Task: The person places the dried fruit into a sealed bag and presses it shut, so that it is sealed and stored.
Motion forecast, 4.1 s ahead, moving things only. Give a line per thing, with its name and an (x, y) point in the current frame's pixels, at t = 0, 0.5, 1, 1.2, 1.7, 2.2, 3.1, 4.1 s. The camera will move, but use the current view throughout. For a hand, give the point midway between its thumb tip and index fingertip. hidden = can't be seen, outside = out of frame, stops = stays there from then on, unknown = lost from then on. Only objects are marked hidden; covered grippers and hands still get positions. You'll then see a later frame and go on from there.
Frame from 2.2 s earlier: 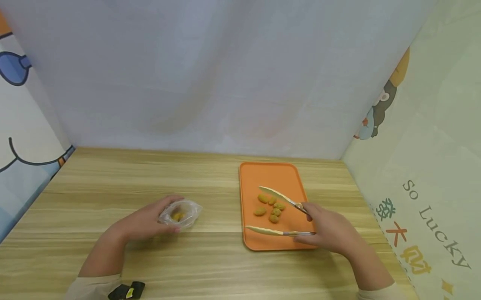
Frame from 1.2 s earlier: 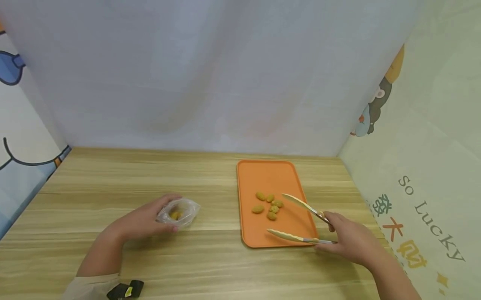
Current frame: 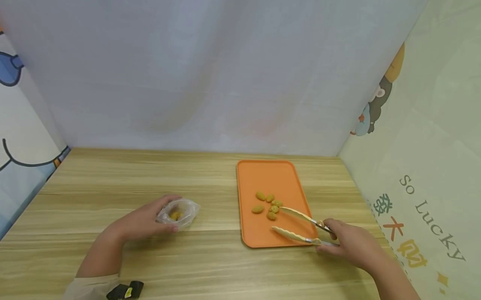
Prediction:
yellow-tipped metal tongs: (310, 231) (309, 232) (306, 231) (306, 230) (304, 229) (304, 229) (303, 228) (293, 218)
yellow dried fruit: (271, 216) (271, 216) (271, 216) (271, 216) (272, 217) (272, 217) (271, 215) (260, 207)
right hand: (313, 237) (311, 236) (309, 236) (308, 236) (308, 234) (307, 233) (307, 232) (297, 224)

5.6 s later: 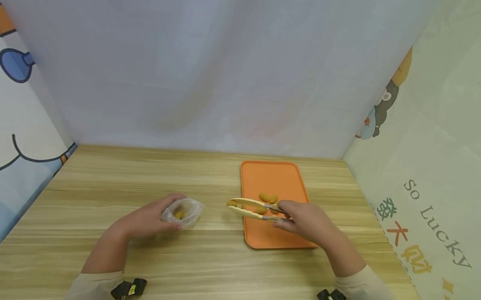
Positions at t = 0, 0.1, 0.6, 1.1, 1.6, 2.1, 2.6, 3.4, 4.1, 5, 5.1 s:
yellow-tipped metal tongs: (263, 211) (261, 211) (248, 209) (235, 207) (226, 206) (219, 207) (220, 205) (230, 204) (248, 206) (281, 211) (284, 212)
yellow dried fruit: (232, 203) (230, 203) (216, 203) (203, 203) (192, 202) (182, 209) stops
right hand: (274, 218) (272, 218) (257, 212) (248, 212) (239, 211) (231, 210) (232, 210) (244, 210) (259, 212) (287, 218) (289, 219)

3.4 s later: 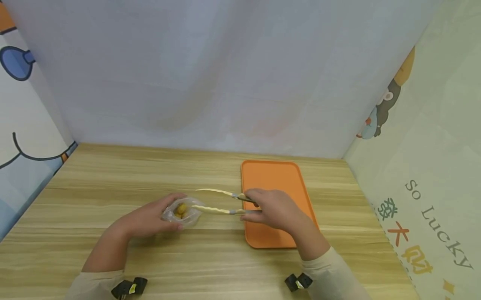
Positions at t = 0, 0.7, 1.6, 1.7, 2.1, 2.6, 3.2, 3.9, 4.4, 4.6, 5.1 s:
yellow-tipped metal tongs: (231, 203) (248, 205) (282, 211) (284, 212) (294, 216) (300, 219) (302, 219) (298, 217) (295, 215) stops
right hand: (245, 209) (260, 212) (288, 218) (290, 219) (298, 222) (303, 226) (306, 225) (302, 222) (300, 219) stops

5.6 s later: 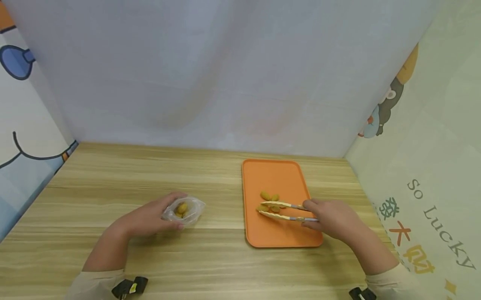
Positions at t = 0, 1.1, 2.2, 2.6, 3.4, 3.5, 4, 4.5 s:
yellow-tipped metal tongs: (293, 212) (287, 210) (254, 209) (242, 208) (223, 205) (222, 205) (222, 205) (237, 204)
yellow dried fruit: (262, 208) (254, 203) (221, 204) (208, 204) (190, 203) (188, 203) (180, 213) (180, 214)
right hand: (299, 217) (293, 215) (265, 214) (254, 212) (235, 208) (233, 208) (235, 208) (248, 211)

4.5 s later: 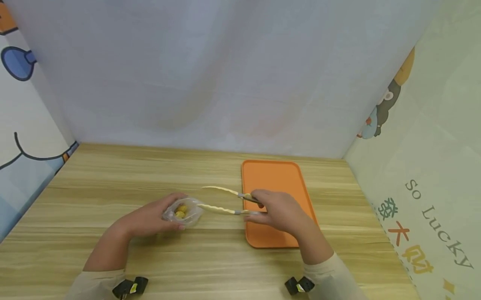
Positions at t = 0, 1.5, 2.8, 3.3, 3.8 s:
yellow-tipped metal tongs: (238, 203) (284, 199) (316, 207) (315, 210) (313, 212)
right hand: (248, 210) (290, 209) (319, 214) (319, 217) (315, 217)

